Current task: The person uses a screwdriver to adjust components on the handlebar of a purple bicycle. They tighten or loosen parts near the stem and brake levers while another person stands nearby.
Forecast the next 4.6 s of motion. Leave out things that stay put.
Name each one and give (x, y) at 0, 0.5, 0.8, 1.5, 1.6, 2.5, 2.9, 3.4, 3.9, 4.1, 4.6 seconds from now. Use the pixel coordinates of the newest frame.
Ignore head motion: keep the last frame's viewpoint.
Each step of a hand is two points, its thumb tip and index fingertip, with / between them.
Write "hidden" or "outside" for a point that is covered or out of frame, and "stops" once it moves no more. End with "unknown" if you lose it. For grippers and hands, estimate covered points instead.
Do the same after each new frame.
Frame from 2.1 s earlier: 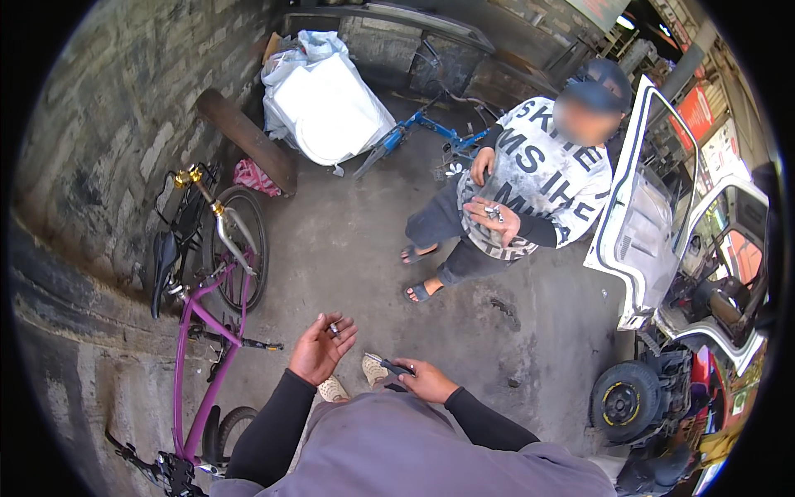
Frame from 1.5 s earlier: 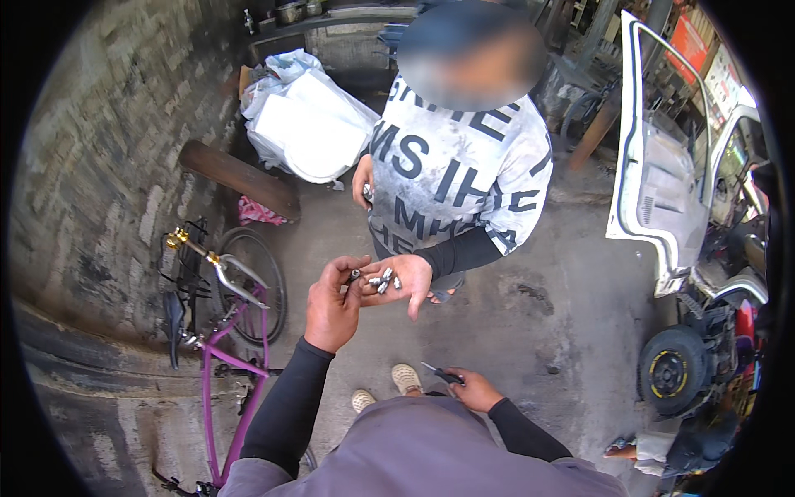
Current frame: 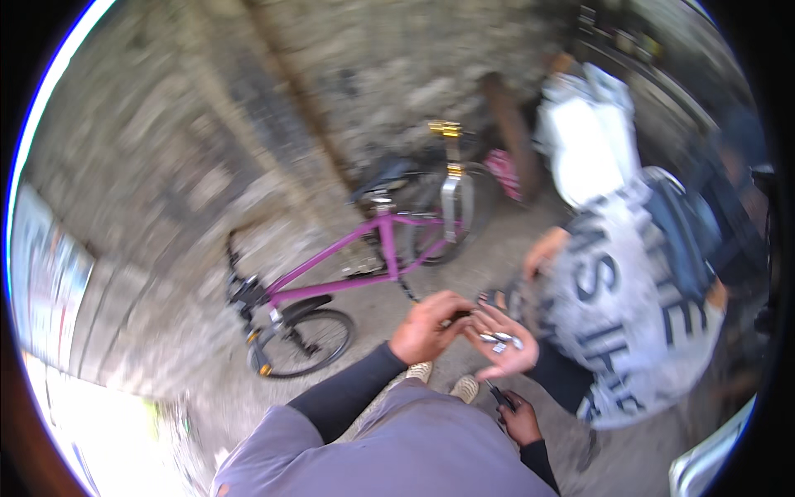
black-handled socket screwdriver with crossbar: (501, 396) (415, 344) (359, 329) (296, 297) (294, 289) (263, 301) (286, 318) (378, 322) (423, 336) (414, 334) (374, 333)
small chrome socket: (462, 314) (369, 323) (315, 318) (272, 312) (268, 309) (232, 320) (224, 313) (296, 278) (351, 303) (345, 306) (313, 316)
left hand: (467, 324)/(471, 308) (364, 323)/(361, 318) (311, 318)/(311, 314) (270, 314)/(267, 314) (266, 310)/(263, 312) (235, 317)/(237, 312) (219, 315)/(222, 310) (293, 284)/(293, 280) (349, 303)/(350, 300) (344, 308)/(344, 304) (309, 315)/(313, 309)
right hand: (500, 408)/(501, 396) (425, 357)/(421, 340) (369, 338)/(366, 328) (306, 294)/(301, 291) (302, 283)/(297, 282) (271, 295)/(267, 295) (291, 314)/(295, 314) (388, 332)/(387, 321) (438, 344)/(431, 333) (428, 343)/(421, 332) (385, 344)/(382, 330)

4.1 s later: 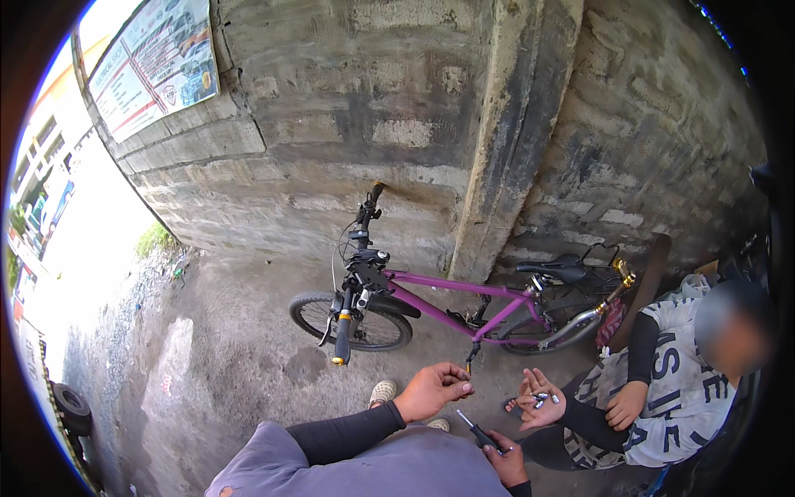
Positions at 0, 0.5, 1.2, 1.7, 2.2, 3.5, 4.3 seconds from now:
black-handled socket screwdriver with crossbar: (478, 432) (455, 411) (449, 406) (456, 413) (483, 439) (492, 442) (513, 446)
small chrome socket: (467, 383) (426, 363) (425, 360) (449, 371) (544, 403) hidden hidden
left hand: (466, 385)/(466, 379) (425, 360)/(430, 355) (427, 356)/(433, 353) (450, 376)/(455, 371) (537, 406)/(550, 396) (532, 406)/(542, 399) (535, 407)/(541, 393)
right hand: (484, 448)/(485, 435) (458, 428)/(462, 413) (451, 423)/(457, 409) (458, 431)/(463, 415) (480, 456)/(487, 441) (491, 459)/(496, 443) (512, 457)/(515, 442)

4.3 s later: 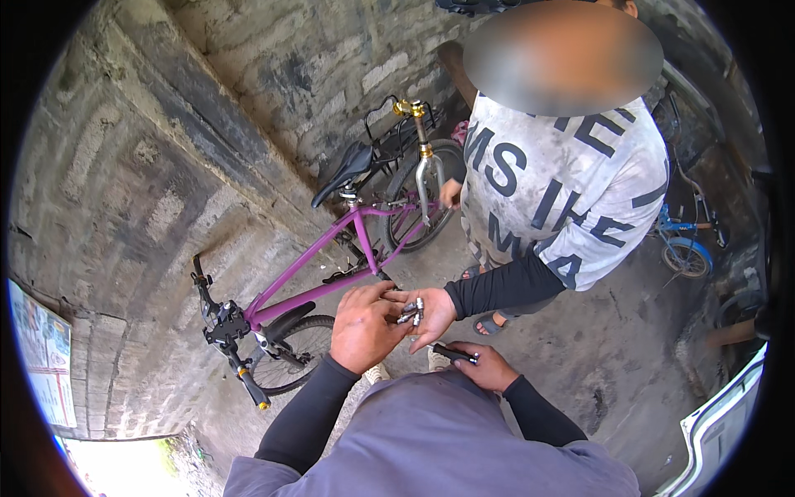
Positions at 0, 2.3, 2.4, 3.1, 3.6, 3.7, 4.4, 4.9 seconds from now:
black-handled socket screwdriver with crossbar: (450, 353) (427, 393) (422, 391) (416, 399) (431, 405) (429, 402) (479, 367) (467, 352)
small chrome socket: (405, 316) (227, 328) (227, 321) (226, 316) (226, 313) (249, 307) (396, 292) hidden
left hand: (405, 325)/(397, 309) (224, 331)/(224, 328) (225, 326)/(225, 324) (236, 313)/(234, 310) (226, 317)/(224, 310) (247, 316)/(244, 307) (394, 307)/(404, 281) (422, 303)/(427, 285)
right hand: (458, 363)/(450, 346) (438, 401)/(432, 389) (436, 404)/(431, 391) (427, 411)/(423, 398) (435, 416)/(436, 402) (434, 412)/(435, 399) (484, 376)/(481, 364) (473, 360)/(471, 347)

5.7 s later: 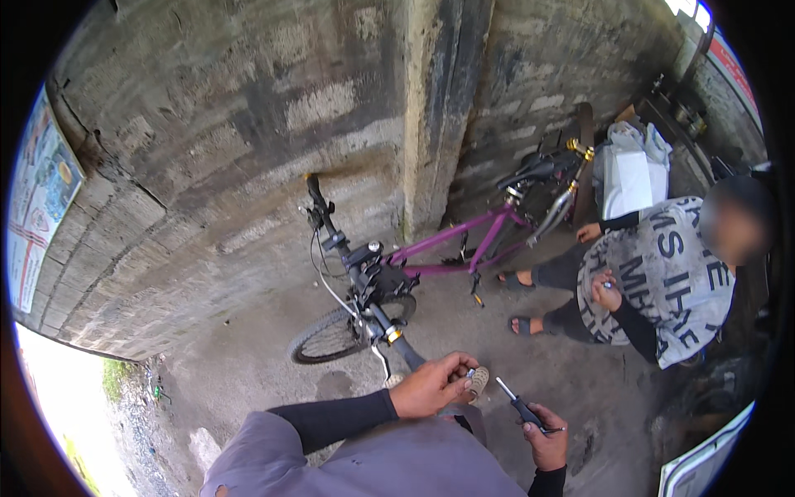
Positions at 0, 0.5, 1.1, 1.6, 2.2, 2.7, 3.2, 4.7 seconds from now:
black-handled socket screwdriver with crossbar: (522, 408) (408, 480) (267, 470) (212, 357) (278, 311) (331, 294) stops
small chrome socket: (470, 373) (382, 444) (257, 442) (224, 330) (295, 289) (352, 279) (351, 282) (358, 278)
left hand: (468, 379)/(478, 366) (376, 449)/(390, 445) (252, 439)/(266, 442) (224, 321)/(234, 328) (297, 285)/(309, 289) (349, 280)/(355, 282) (349, 282)/(357, 283) (350, 290)/(348, 294)
right hand: (522, 426)/(527, 409) outside/(415, 485) (264, 483)/(273, 471) (195, 387)/(218, 357) (261, 320)/(281, 312) (316, 297)/(330, 298) (318, 301)/(328, 296) (305, 307)/(330, 321)

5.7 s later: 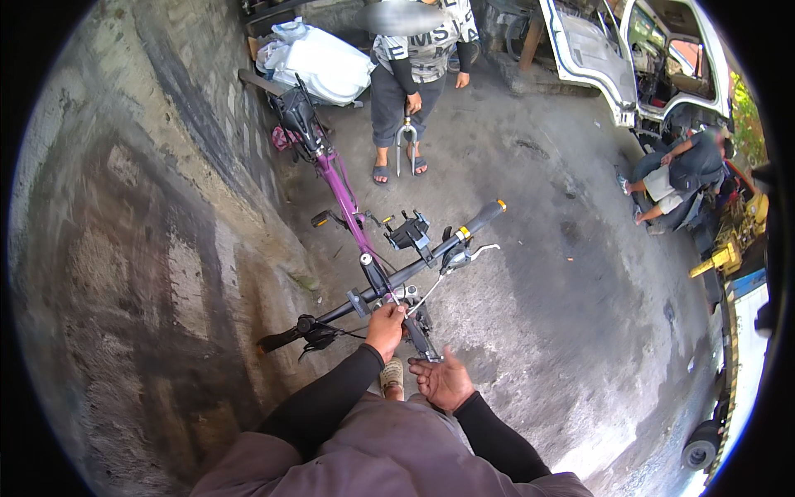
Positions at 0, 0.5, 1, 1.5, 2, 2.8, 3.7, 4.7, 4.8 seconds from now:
left hand: (402, 306)/(409, 311) (402, 305)/(407, 310) (404, 323)/(396, 321) (416, 331)/(419, 333) (416, 328)/(421, 318) (412, 323)/(423, 317) (410, 313)/(417, 314) (401, 317)/(404, 317) (398, 318)/(403, 318)
right hand: (440, 349)/(414, 357) (426, 378)/(426, 370) (428, 358)/(428, 355) (406, 381)/(404, 365) (436, 359)/(430, 347) (438, 346)/(412, 350) (466, 354)/(466, 331) (476, 360)/(471, 354) (477, 360)/(473, 353)

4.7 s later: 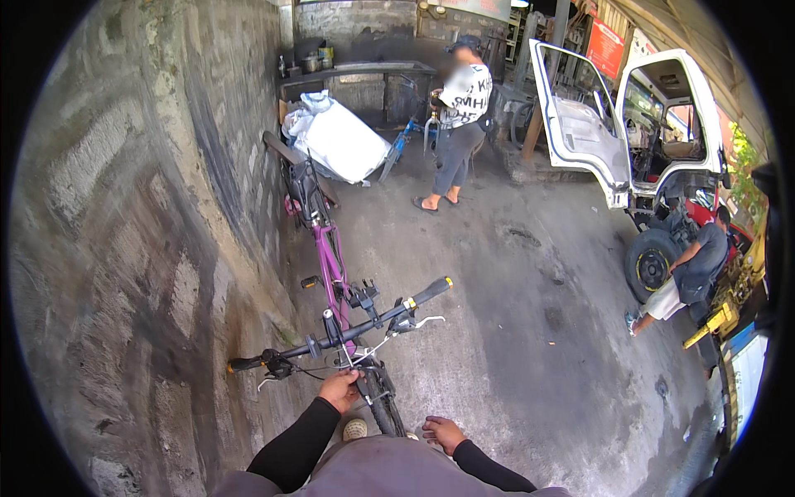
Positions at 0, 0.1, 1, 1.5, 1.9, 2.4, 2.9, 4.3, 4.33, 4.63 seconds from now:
black-handled socket screwdriver with crossbar: (359, 381) (358, 385) (361, 381) (358, 382) (355, 382) (349, 384) (351, 380) (343, 387) (344, 387) (346, 381)
left hand: (355, 370)/(358, 370) (352, 370)/(357, 371) (361, 372)/(364, 372) (353, 371)/(356, 370) (351, 369)/(352, 369) (346, 370)/(348, 371) (347, 368)/(353, 367) (339, 372)/(342, 375) (337, 373)/(341, 376) (342, 369)/(344, 371)
right hand: (424, 423)/(423, 418) (425, 423)/(425, 418) (423, 423)/(425, 417) (421, 431)/(424, 423) (423, 434)/(427, 429) (427, 436)/(431, 429) (435, 435)/(439, 429) (426, 439)/(430, 432) (427, 440)/(431, 433) (432, 442)/(437, 436)

